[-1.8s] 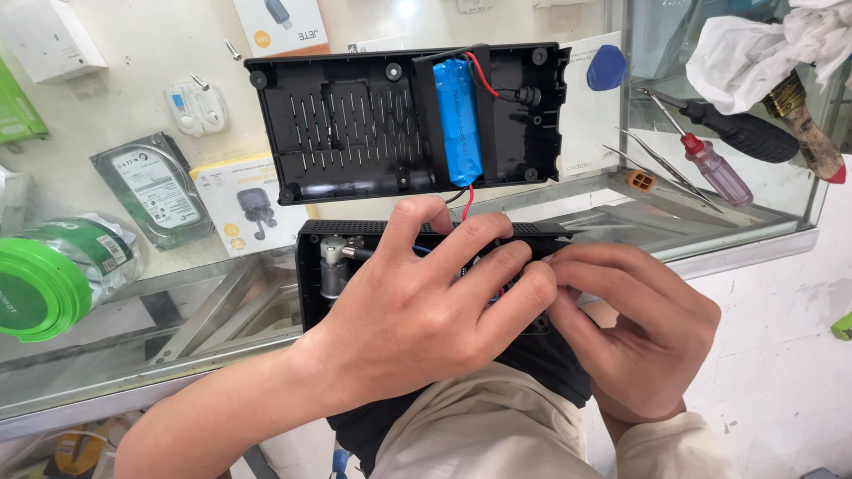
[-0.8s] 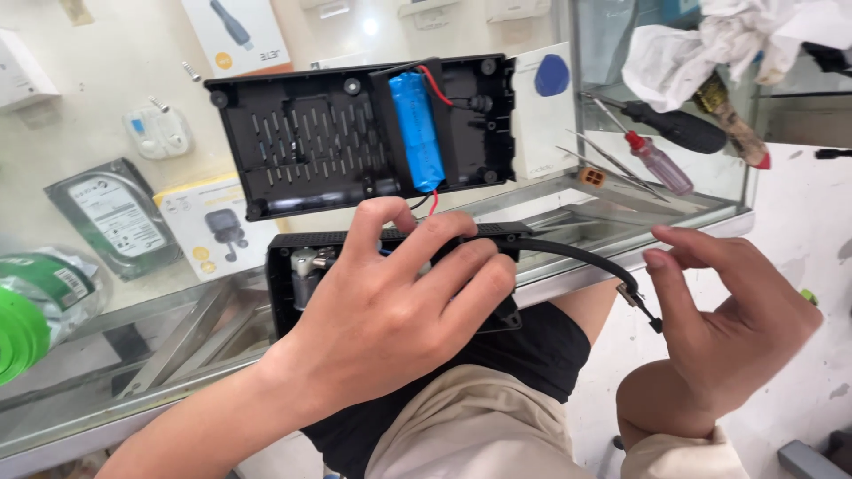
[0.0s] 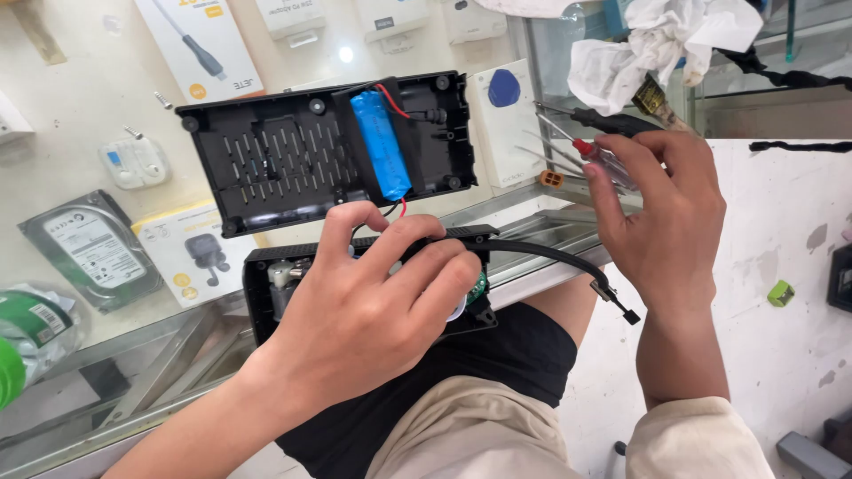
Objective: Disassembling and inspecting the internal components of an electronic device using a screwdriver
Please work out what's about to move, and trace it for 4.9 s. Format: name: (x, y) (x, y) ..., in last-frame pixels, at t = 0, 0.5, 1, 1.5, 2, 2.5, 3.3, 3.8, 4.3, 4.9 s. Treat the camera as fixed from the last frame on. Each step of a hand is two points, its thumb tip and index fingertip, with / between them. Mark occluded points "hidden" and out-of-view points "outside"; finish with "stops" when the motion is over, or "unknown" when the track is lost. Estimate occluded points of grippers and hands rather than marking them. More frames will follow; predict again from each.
screwdriver with clear red handle: (596, 156) (623, 253) (593, 302) (588, 295) (561, 309) (551, 305) (544, 312) (538, 300) (548, 296) (550, 301)
black device housing with pump and hose: (369, 293) (358, 293) (355, 292) (353, 294) (352, 295) (349, 295) stops
left hand: (448, 260)/(450, 275) (429, 255)/(454, 276) (426, 253)/(443, 273) (423, 254)/(438, 271) (423, 247)/(429, 274) (421, 247)/(423, 279) (417, 254)/(419, 281) (416, 254)/(422, 277) (421, 254)/(431, 266) (424, 257)/(438, 258)
right hand: (597, 157)/(604, 140) (621, 249)/(633, 238) (576, 296)/(565, 289) (568, 287)/(552, 287) (563, 375)/(534, 299) (534, 365)/(521, 289) (544, 383)/(517, 306) (542, 328)/(536, 292) (538, 313)/(534, 284) (565, 309)/(531, 289)

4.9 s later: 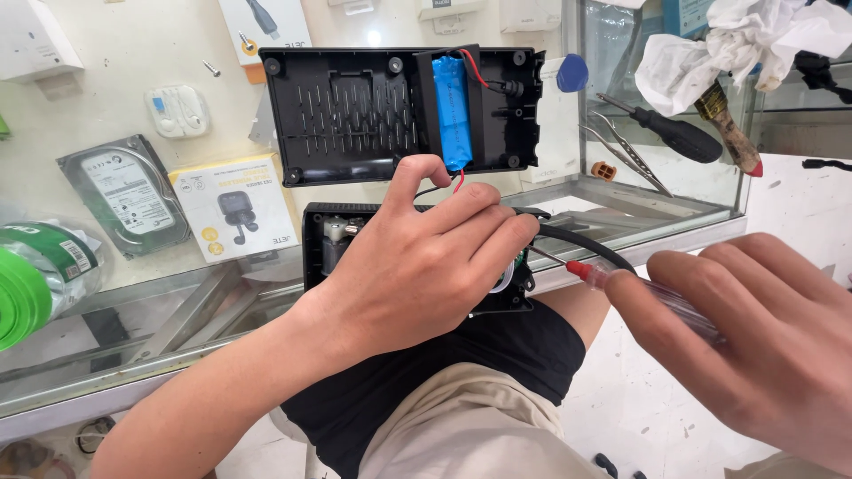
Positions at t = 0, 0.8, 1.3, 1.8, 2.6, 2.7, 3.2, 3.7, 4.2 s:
screwdriver with clear red handle: (615, 283) (609, 307) (611, 309) (601, 294) (593, 289) (590, 286) (590, 289) (589, 286) (636, 275)
black device housing with pump and hose: (418, 259) (420, 261) (423, 259) (428, 259) (432, 259) stops
left hand: (502, 222)/(509, 227) (489, 219)/(491, 234) (491, 227)/(496, 241) (488, 255)/(506, 233) (494, 248)/(515, 229) (496, 247)/(516, 232) (493, 251)/(521, 234) (490, 251)/(516, 235) (495, 249)/(511, 235)
right hand: (636, 291)/(604, 267) (615, 312)/(613, 301) (605, 304)/(613, 302) (611, 334)/(595, 296) (607, 320)/(604, 290) (599, 309)/(619, 293) (603, 313)/(617, 303) (615, 314)/(602, 304) (627, 268)/(612, 262)

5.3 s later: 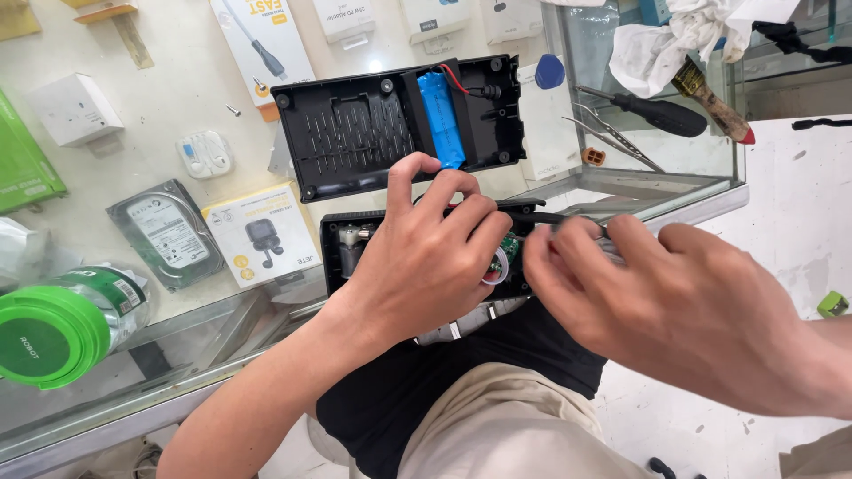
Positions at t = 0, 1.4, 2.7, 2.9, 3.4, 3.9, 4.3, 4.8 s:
screwdriver with clear red handle: (566, 245) (551, 257) (579, 260) (576, 260) (609, 231) (641, 204) (672, 182) (706, 181)
left hand: (476, 241)/(481, 239) (475, 220)/(482, 240) (476, 231)/(476, 244) (475, 221)/(477, 247) (474, 211)/(478, 241) (498, 243)/(517, 223) (490, 255)/(516, 231) (492, 247)/(519, 230)
right hand: (587, 241)/(559, 244) (553, 263)/(596, 266) (547, 247)/(568, 247) (561, 248)/(572, 257) (594, 236)/(583, 285) (666, 205)/(640, 196) (660, 178)/(647, 171) (665, 149)/(661, 148)

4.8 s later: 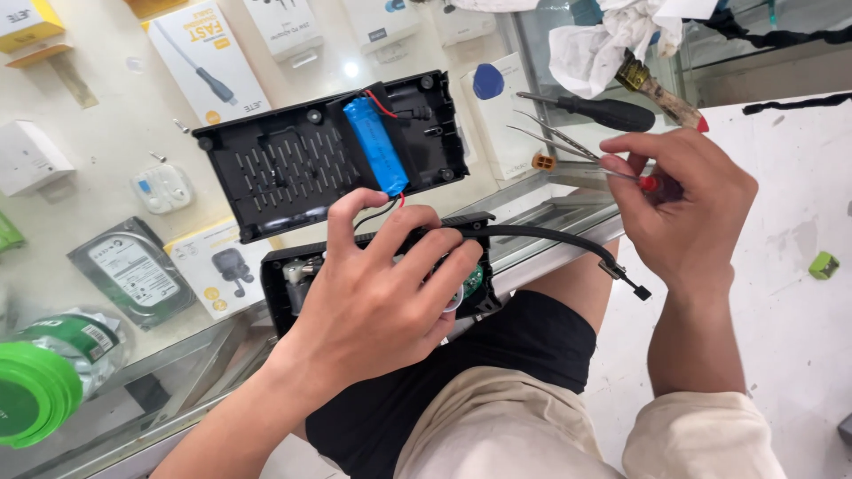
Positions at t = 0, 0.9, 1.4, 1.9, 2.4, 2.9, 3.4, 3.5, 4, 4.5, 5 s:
screwdriver with clear red handle: (651, 184) (605, 186) (579, 148) (589, 214) (560, 304) (533, 291) (533, 301) (532, 302) (523, 298) (572, 298) (539, 286)
black device housing with pump and hose: (379, 282) (384, 283) (379, 284) (368, 285) (360, 284) (358, 286) (354, 291) (354, 291) (352, 290) stops
black-handled screwdriver: (599, 110) (599, 110) (556, 104) (598, 106) stops
left hand: (435, 274)/(459, 256) (445, 283)/(462, 257) (438, 275)/(454, 259) (427, 265)/(442, 259) (424, 242)/(430, 257) (423, 237)/(424, 255) (408, 235)/(419, 266) (408, 235)/(418, 267) (404, 234)/(415, 265) (402, 234)/(414, 261) (410, 229)/(414, 257)
right hand: (610, 153)/(603, 153) (572, 156)/(566, 145) (541, 114)/(549, 115) (538, 184)/(539, 197) (506, 277)/(508, 286) (486, 282)/(494, 278) (498, 269)/(500, 275) (505, 270)/(501, 276) (511, 278)/(501, 272) (522, 282)/(535, 286) (496, 263)/(510, 275)

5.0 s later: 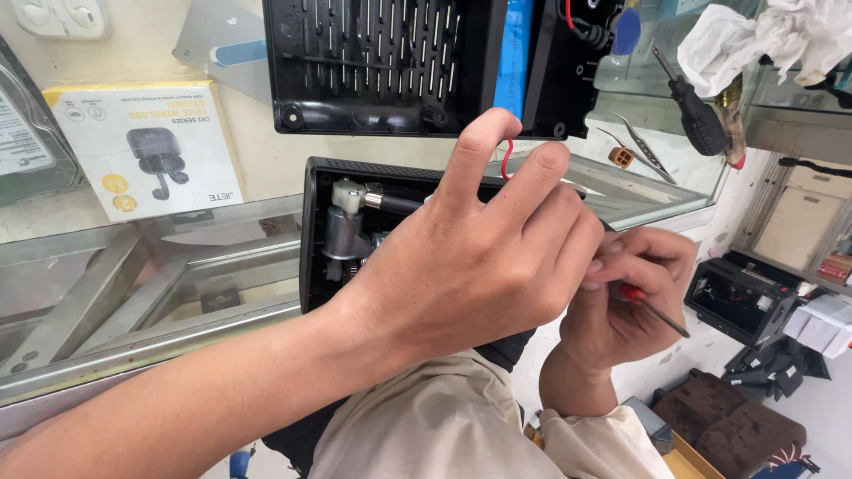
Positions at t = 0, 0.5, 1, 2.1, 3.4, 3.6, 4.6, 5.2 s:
screwdriver with clear red handle: (634, 294) (614, 300) (600, 300) (652, 301) (670, 300) (659, 302) (669, 318) (666, 328)
black device housing with pump and hose: (429, 243) (427, 242) (425, 238) (429, 238) (426, 236) (426, 236) (444, 247) (446, 250)
left hand: (569, 197)/(533, 230) (555, 195)/(528, 233) (553, 194)/(525, 239) (548, 191)/(527, 227) (543, 194)/(522, 221) (546, 195)/(518, 223) (556, 191)/(527, 224) (562, 199)/(529, 232)
right hand: (588, 256)/(588, 271) (575, 249)/(581, 261) (574, 254)/(576, 268) (681, 313)/(663, 294) (665, 309)/(621, 281) (662, 303)/(612, 283) (667, 317)/(641, 290) (657, 312)/(637, 305)

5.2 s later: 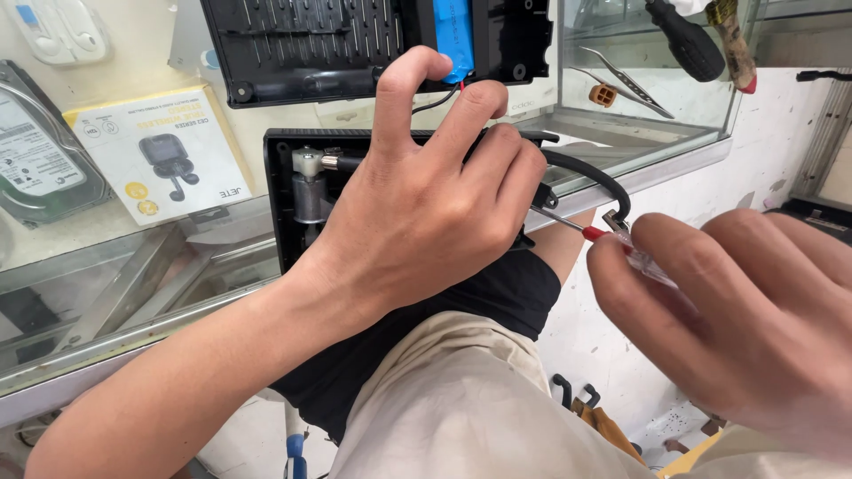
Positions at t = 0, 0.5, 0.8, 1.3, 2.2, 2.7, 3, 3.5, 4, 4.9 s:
screwdriver with clear red handle: (635, 257) (620, 237) (617, 240) (634, 245) (613, 248) (611, 246) (636, 255) (621, 244) (615, 242) (624, 253)
left hand: (507, 134)/(486, 176) (504, 132)/(488, 173) (506, 131)/(488, 172) (500, 135)/(483, 172) (500, 140)/(486, 172) (497, 139)/(484, 173) (490, 137)/(481, 172) (492, 134)/(476, 172) (497, 127)/(479, 166) (486, 125)/(476, 164)
right hand: (623, 240)/(606, 238) (603, 260)/(639, 221) (609, 259)/(634, 231) (619, 256)/(631, 227) (614, 265)/(632, 247) (592, 277)/(662, 263) (650, 243)/(612, 234) (650, 226)/(611, 230) (587, 225)/(611, 224) (619, 224)/(590, 221)

